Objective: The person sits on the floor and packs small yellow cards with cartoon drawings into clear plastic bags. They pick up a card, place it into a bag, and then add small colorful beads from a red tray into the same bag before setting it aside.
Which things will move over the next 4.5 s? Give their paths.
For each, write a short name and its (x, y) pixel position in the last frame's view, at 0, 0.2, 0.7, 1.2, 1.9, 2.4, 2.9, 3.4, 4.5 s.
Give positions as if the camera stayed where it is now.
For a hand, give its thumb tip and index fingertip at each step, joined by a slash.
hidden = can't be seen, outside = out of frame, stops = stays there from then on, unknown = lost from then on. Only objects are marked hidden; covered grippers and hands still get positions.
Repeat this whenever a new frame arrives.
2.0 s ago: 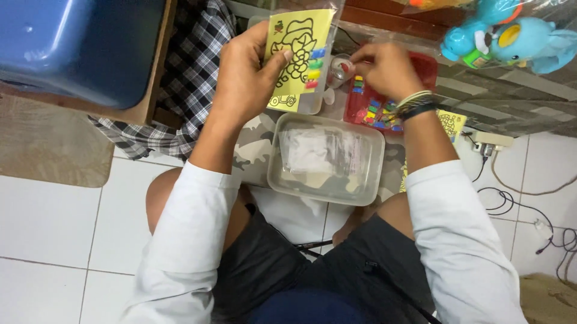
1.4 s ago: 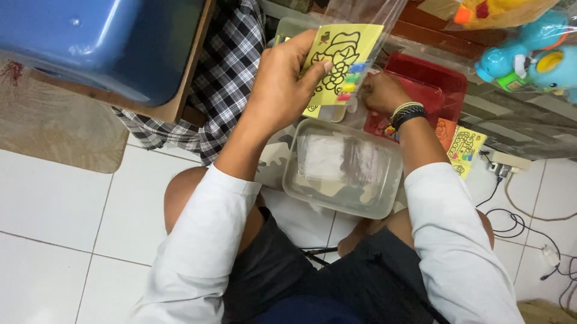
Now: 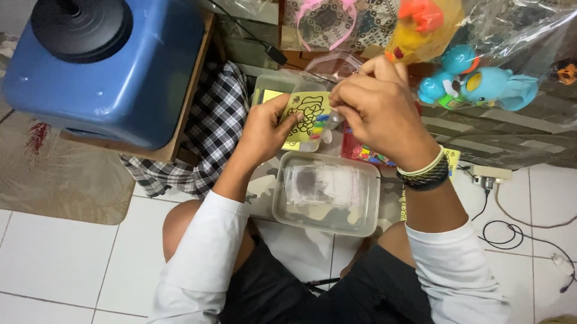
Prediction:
yellow flower card in clear bag with beads: (308, 115) (309, 113) (318, 114) (319, 116) (320, 118) stops
thin wooden stick: (359, 89) (358, 87) (356, 82) (351, 83) (342, 99) (338, 101) (333, 102) (336, 104) hidden
left hand: (298, 118)/(301, 112) (296, 117)/(295, 113) (301, 118)/(308, 109) (302, 122)/(305, 116) (304, 123)/(308, 114) (305, 124)/(308, 119) (307, 121)/(308, 118) (309, 122)/(314, 108) (309, 126)/(315, 110)
right hand: (339, 107)/(335, 103) (340, 113)/(335, 113) (370, 69)/(386, 62) (359, 78)/(364, 76) (348, 97)/(350, 87) (343, 97)/(345, 88) (341, 95)/(340, 84) (345, 98)/(342, 94) (344, 104)/(340, 93)

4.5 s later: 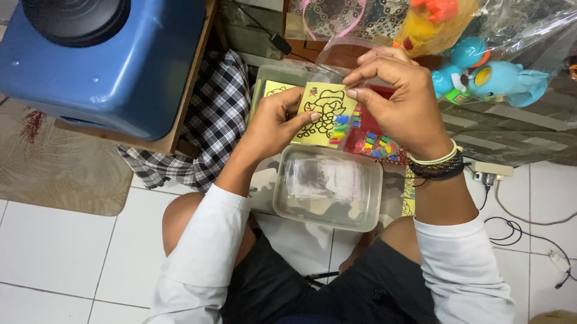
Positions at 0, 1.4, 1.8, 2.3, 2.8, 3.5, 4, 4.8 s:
yellow flower card in clear bag with beads: (325, 114) (321, 114) (325, 117) (324, 116) (325, 111) (326, 117) (319, 121) (344, 128)
left hand: (315, 119)/(321, 102) (311, 116)/(316, 104) (314, 120)/(301, 122) (316, 121)/(317, 113) (313, 117)/(318, 101) (316, 112)/(317, 92) (312, 99)/(316, 95) (326, 108)/(321, 69)
right hand: (352, 97)/(349, 86) (353, 107)/(348, 96) (354, 105)/(349, 102) (353, 97)/(352, 98) (352, 96)/(361, 63) (351, 100)/(351, 98) (332, 109)/(350, 63) (372, 95)/(366, 103)

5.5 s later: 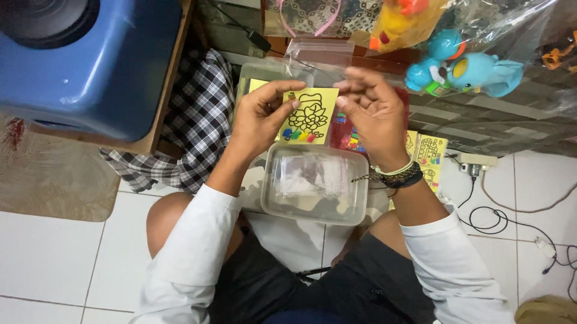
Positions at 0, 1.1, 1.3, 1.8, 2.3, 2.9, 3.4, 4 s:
yellow flower card in clear bag with beads: (307, 115) (307, 119) (307, 117) (309, 120) (305, 122) (315, 127) (313, 115) (324, 119)
left hand: (302, 104)/(307, 84) (294, 103)/(297, 90) (290, 97)/(295, 73) (298, 110)/(305, 93) (294, 106)/(294, 103) (296, 115)/(296, 105) (294, 109)/(289, 103) (302, 113)/(298, 112)
right hand: (338, 98)/(351, 67) (332, 109)/(335, 91) (332, 109)/(337, 89) (333, 107)/(337, 90) (326, 114)/(333, 107) (338, 101)/(341, 96) (332, 104)/(338, 98) (344, 116)/(350, 112)

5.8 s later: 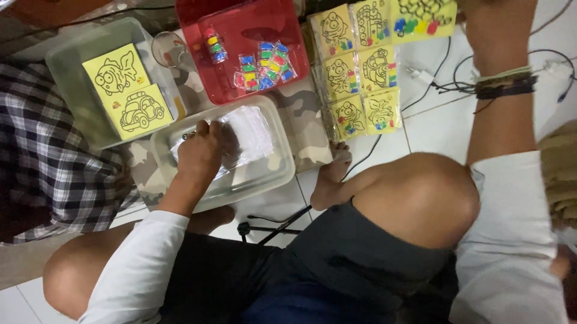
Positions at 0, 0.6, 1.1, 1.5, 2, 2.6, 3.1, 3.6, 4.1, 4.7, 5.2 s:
yellow flower card in clear bag with beads: (424, 11) (386, 23) (382, 40) (383, 33) stops
yellow car card: (140, 112) (140, 112) (140, 112) (140, 112) (140, 112) hidden hidden (103, 111) (141, 130) (215, 73) (234, 55)
left hand: (218, 141)/(213, 128) (217, 152)/(213, 136) (217, 148)/(215, 136) (221, 155)/(218, 141) (230, 160)/(226, 144) (96, 133)/(81, 108) (70, 120)/(70, 109) (72, 133)/(13, 97) (109, 134)/(105, 107) (209, 139)/(203, 127) (229, 145)/(225, 136)
right hand: outside (406, 24)/(410, 20) (399, 35)/(400, 32) (409, 31)/(410, 27) outside (158, 99)/(154, 92) (150, 101)/(147, 95) (140, 103)/(131, 100) (211, 43)/(210, 41) (214, 58)/(208, 51) (241, 39)/(238, 31)

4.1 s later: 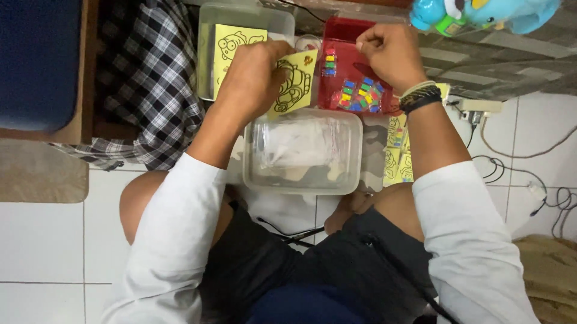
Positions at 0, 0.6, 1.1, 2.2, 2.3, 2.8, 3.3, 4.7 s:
yellow car card: (293, 84) (374, 65) (391, 59) (387, 68) (363, 87) (315, 138) (390, 3) (327, 79)
clear plastic bag: hidden hidden (299, 135) (324, 69) (316, 59) (292, 59) (298, 75) (313, 78)
left hand: (277, 75)/(290, 53) (306, 118)/(306, 106) (295, 134)/(296, 125) (295, 66)/(304, 55) (287, 60)/(295, 54) (281, 58)/(290, 47) (295, 80)/(294, 75) (308, 106)/(304, 109)
right hand: (361, 45)/(360, 44) (388, 54)/(390, 47) (411, 50)/(413, 44) (411, 48)/(409, 48) (395, 56)/(380, 65) (318, 107)/(318, 112) (416, 27)/outside (358, 62)/(355, 46)

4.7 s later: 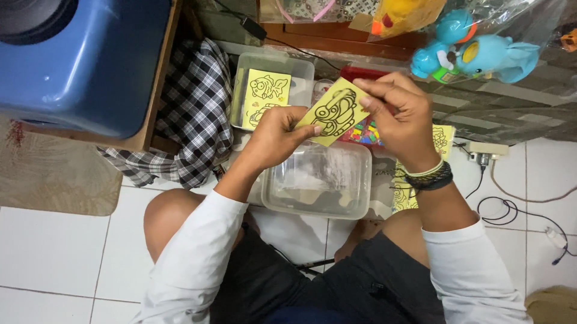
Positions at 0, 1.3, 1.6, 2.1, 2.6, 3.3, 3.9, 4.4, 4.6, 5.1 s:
yellow car card: (334, 112) (313, 137) (299, 118) (284, 103) (280, 96) (300, 104) (304, 112) (310, 108) (314, 110) (313, 113)
clear plastic bag: (323, 110) (324, 118) (310, 101) (293, 77) (289, 75) (308, 82) (314, 95) (323, 95) (325, 99) (328, 100)
strip packet of colorful beads: (345, 100) (345, 100) (345, 100) (341, 112) (357, 102) (393, 84) (339, 106) (360, 75) (350, 94) (348, 95)
left hand: (318, 133)/(315, 135) (307, 136)/(312, 122) (292, 116)/(295, 106) (275, 100)/(277, 84) (272, 93)/(272, 81) (294, 100)/(293, 91) (307, 114)/(308, 100) (304, 114)/(309, 100) stops
right hand: (359, 99)/(357, 87) (337, 116)/(338, 114) (370, 85)/(367, 83) (344, 117)/(342, 103) (362, 104)/(357, 98) (391, 85)/(392, 77) (333, 113)/(335, 114) (352, 76)/(351, 68) (348, 97)/(346, 94) (357, 93)/(337, 89)

